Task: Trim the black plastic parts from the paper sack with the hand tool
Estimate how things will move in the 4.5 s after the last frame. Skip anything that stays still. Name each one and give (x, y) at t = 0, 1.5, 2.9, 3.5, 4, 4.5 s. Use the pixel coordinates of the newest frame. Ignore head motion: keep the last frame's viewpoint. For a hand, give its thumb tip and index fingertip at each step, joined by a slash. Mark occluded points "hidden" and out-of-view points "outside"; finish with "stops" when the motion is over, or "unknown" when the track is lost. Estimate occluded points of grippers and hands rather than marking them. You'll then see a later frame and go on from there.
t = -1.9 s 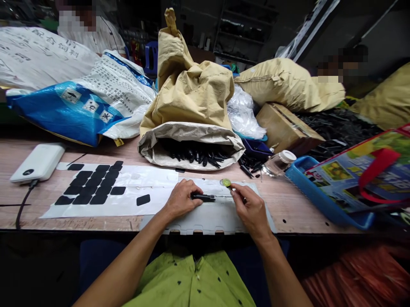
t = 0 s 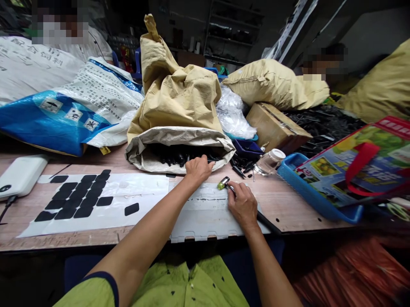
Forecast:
small mallet with yellow-green tip and black handle: (225, 183) (197, 199) (221, 186) stops
black pen-shaped plastic part: hidden (190, 200) (190, 200) (196, 269) (193, 259) hidden
left hand: (212, 163)/(205, 164) (191, 203)/(194, 199) (190, 203)/(192, 199) (196, 267)/(196, 269) (198, 267)/(201, 260) (197, 166)/(193, 165)
right hand: (231, 190)/(228, 183) (208, 205)/(200, 198) (228, 193)/(224, 186) stops

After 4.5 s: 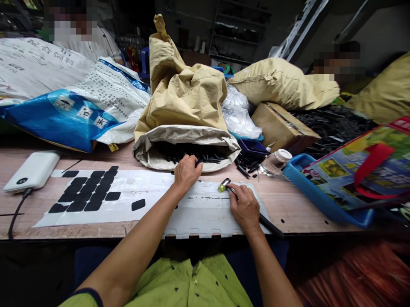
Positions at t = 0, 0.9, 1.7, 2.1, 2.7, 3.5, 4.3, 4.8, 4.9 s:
small mallet with yellow-green tip and black handle: (225, 185) (225, 185) (203, 189) (203, 195) (223, 184) stops
left hand: (202, 164)/(198, 164) (193, 201)/(195, 195) (194, 201)/(195, 196) (193, 201)/(196, 196) (196, 201)/(195, 197) (188, 248)/(189, 245) (215, 162)/(216, 159) (214, 166)/(216, 164) (215, 166)/(216, 164)
right hand: (233, 192)/(229, 185) (233, 192)/(229, 185) (210, 198)/(202, 190) (213, 200)/(206, 193) (232, 191)/(226, 184) stops

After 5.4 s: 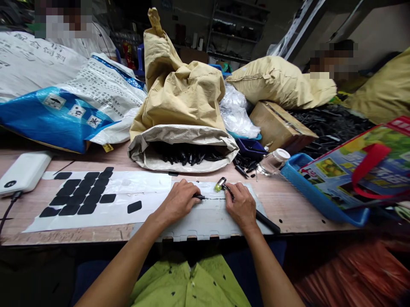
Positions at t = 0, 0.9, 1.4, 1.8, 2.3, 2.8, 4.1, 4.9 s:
small mallet with yellow-green tip and black handle: (222, 184) (201, 192) (205, 195) (222, 184) (222, 184) (222, 184) (222, 184) (205, 188)
black pen-shaped plastic part: (197, 196) (193, 197) (193, 197) (193, 198) (207, 282) (197, 258) hidden hidden
left hand: (199, 198)/(200, 197) (195, 200)/(196, 196) (195, 200)/(196, 196) (194, 200)/(195, 197) (208, 287)/(211, 280) (203, 269)/(205, 259) (198, 202)/(196, 195) (198, 202)/(196, 194)
right hand: (228, 191)/(225, 184) (208, 203)/(201, 194) (214, 203)/(207, 196) (230, 190)/(225, 185) (229, 190)/(226, 184) (229, 190)/(226, 185) (229, 190)/(226, 184) (212, 199)/(205, 190)

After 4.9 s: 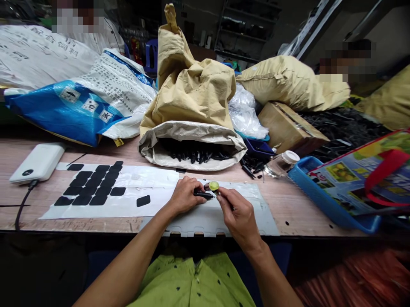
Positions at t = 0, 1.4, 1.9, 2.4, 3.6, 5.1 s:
small mallet with yellow-green tip and black handle: (214, 187) (232, 183) (231, 183) (232, 184) (231, 183) (214, 188)
black pen-shaped plastic part: (202, 194) (202, 193) (210, 211) hidden hidden hidden
black pen-shaped plastic part: hidden hidden hidden hidden (197, 179) (202, 195)
left hand: (205, 200)/(203, 192) (201, 197)/(204, 192) (212, 215)/(213, 212) (195, 247)/(197, 248) (196, 182)/(193, 181) (200, 198)/(202, 193)
right hand: (221, 197)/(214, 188) (240, 190)/(234, 183) (239, 190)/(234, 183) (239, 191)/(234, 183) (238, 190)/(235, 183) (221, 198)/(213, 189)

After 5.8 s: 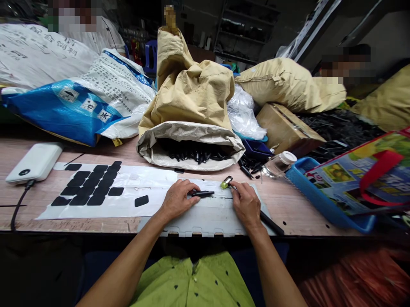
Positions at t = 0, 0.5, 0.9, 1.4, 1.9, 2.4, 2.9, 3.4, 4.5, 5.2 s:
small mallet with yellow-green tip and black handle: (227, 182) (228, 183) (228, 183) (232, 179) (209, 191) (222, 183) (228, 180) stops
black pen-shaped plastic part: (201, 194) (201, 193) (201, 194) (201, 196) (200, 196) (201, 197) (204, 272) hidden hidden hidden
black pen-shaped plastic part: hidden hidden hidden hidden hidden hidden hidden hidden (184, 170) (199, 190)
left hand: (198, 197)/(199, 192) (198, 197)/(199, 192) (198, 197)/(199, 193) (194, 198)/(198, 193) (199, 199)/(199, 194) (198, 200)/(199, 195) (199, 261)/(201, 261) (198, 265)/(199, 253) (187, 169)/(181, 174) (198, 193)/(200, 188)
right hand: (235, 189)/(231, 182) (235, 189)/(231, 183) (234, 190)/(231, 182) (238, 186)/(233, 178) (216, 199)/(210, 192) (228, 191)/(223, 184) (234, 187)/(230, 181) stops

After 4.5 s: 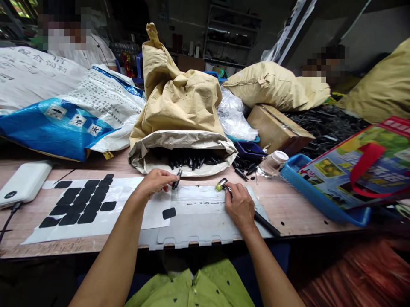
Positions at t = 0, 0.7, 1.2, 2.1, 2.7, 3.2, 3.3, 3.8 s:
small mallet with yellow-green tip and black handle: (222, 184) (222, 185) (202, 187) (220, 186) stops
black pen-shaped plastic part: (177, 178) (194, 197) (196, 196) (195, 198) (195, 198) (197, 193) (196, 194) (193, 195)
left hand: (179, 177)/(174, 182) (192, 200)/(195, 195) (194, 200)/(195, 195) (193, 201)/(194, 195) (193, 200)/(194, 196) (195, 194)/(195, 194) (196, 194)/(195, 195) (194, 196)/(192, 196)
right hand: (229, 191)/(226, 185) (229, 191)/(226, 185) (209, 196)/(203, 189) (229, 191)/(224, 185) stops

